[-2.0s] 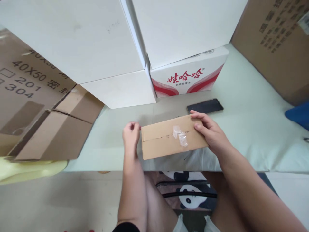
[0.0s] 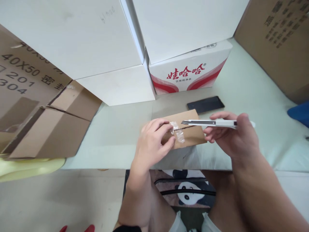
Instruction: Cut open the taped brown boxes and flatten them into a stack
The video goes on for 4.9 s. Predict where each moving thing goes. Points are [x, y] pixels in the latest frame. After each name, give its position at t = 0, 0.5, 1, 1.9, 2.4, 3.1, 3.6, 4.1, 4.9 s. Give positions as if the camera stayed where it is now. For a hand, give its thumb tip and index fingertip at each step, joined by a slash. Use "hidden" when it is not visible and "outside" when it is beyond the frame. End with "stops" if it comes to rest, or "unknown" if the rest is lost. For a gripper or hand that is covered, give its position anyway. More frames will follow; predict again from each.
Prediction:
white utility knife: [220, 123] [211, 134] [209, 139] [209, 140] [208, 143] hidden [207, 124] [209, 128] [209, 128]
right hand: [235, 113]/[211, 121] [199, 132]/[200, 133] [200, 141]/[199, 142] [201, 142]/[198, 145] [201, 144]/[197, 147] [225, 130]/[223, 134] [203, 126]/[202, 122] [204, 127]/[200, 121] [199, 127]/[195, 129]

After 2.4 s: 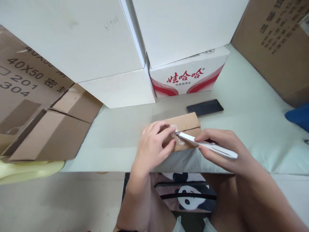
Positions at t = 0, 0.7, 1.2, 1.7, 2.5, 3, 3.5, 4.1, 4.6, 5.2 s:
white utility knife: [208, 145] [238, 138] [207, 127] [209, 131] stops
left hand: [172, 139]/[176, 129] [171, 138]/[176, 129] [172, 139]/[175, 130] [171, 140]/[175, 131] [171, 138]/[174, 131] [171, 137]/[172, 134] [160, 135]/[162, 132] [141, 127]/[142, 135] [133, 127]/[142, 133] [139, 132]/[152, 132]
right hand: [201, 146]/[197, 149] [225, 133]/[223, 137] [204, 129]/[202, 125] [204, 130]/[200, 124] [199, 129]/[195, 132] [199, 129]/[194, 131] [198, 128]/[192, 124] [198, 129]/[191, 124] [199, 128]/[193, 126] [201, 139]/[199, 143]

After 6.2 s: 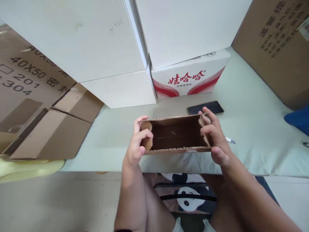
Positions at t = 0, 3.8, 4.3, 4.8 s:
small brown cardboard box: [175, 135] [146, 138] [149, 138] [246, 67]
right hand: [212, 149]/[199, 139] [185, 134]/[179, 131] [177, 146]/[172, 135] [246, 115]/[257, 98]

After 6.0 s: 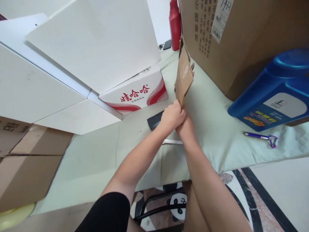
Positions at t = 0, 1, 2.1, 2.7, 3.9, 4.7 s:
small brown cardboard box: [183, 74] [177, 70] stops
small brown cardboard box: [27, 182] [27, 182] [27, 182] [27, 182] [78, 182] [109, 146]
left hand: [183, 106]/[181, 107] [175, 91]/[171, 95] [79, 159]/[76, 172] [18, 214]/[25, 222] outside [33, 185]/[49, 175]
right hand: [175, 117]/[174, 111] [174, 116]/[174, 111] [140, 151]/[143, 146] [60, 186]/[57, 185] [68, 194]/[65, 198] [114, 165]/[95, 168]

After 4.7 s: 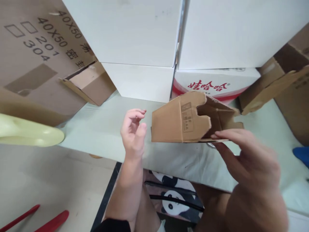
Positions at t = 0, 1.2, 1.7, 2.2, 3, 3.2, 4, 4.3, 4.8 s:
small brown cardboard box: [193, 120] [200, 139] [197, 137] [196, 136] [194, 136] [194, 136] [192, 137] stops
left hand: [145, 121]/[144, 119] [169, 141]/[180, 136] [175, 125]/[180, 122] [177, 124]/[173, 119] [179, 123]/[175, 117] [182, 125]/[175, 118] [177, 128]/[171, 124] [172, 117]/[164, 124] [176, 122]/[171, 120]
right hand: [213, 142]/[212, 136] [238, 148]/[229, 135] [236, 145]/[226, 131] [235, 149]/[221, 138] [230, 155]/[214, 146] [230, 155]/[214, 149] [229, 134]/[213, 137] [213, 140]/[213, 137] [214, 139]/[226, 121]

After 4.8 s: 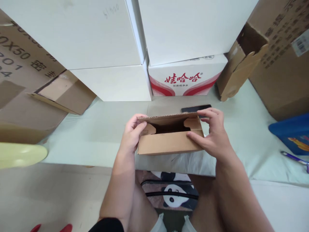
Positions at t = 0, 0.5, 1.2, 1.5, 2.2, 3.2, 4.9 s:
small brown cardboard box: [170, 134] [171, 136] [169, 137] [169, 136] [169, 135] [167, 135] [168, 143]
left hand: [148, 121]/[145, 120] [154, 127]/[151, 127] [151, 128]/[145, 127] [149, 130]/[146, 127] [152, 133]/[147, 129] [141, 120]/[144, 120] [138, 116]/[142, 124]
right hand: [188, 131]/[196, 113] [187, 132]/[189, 130] [185, 138]/[181, 132] [186, 137]/[181, 132] [188, 128]/[183, 128] [183, 148]/[181, 129] [188, 139]/[186, 121]

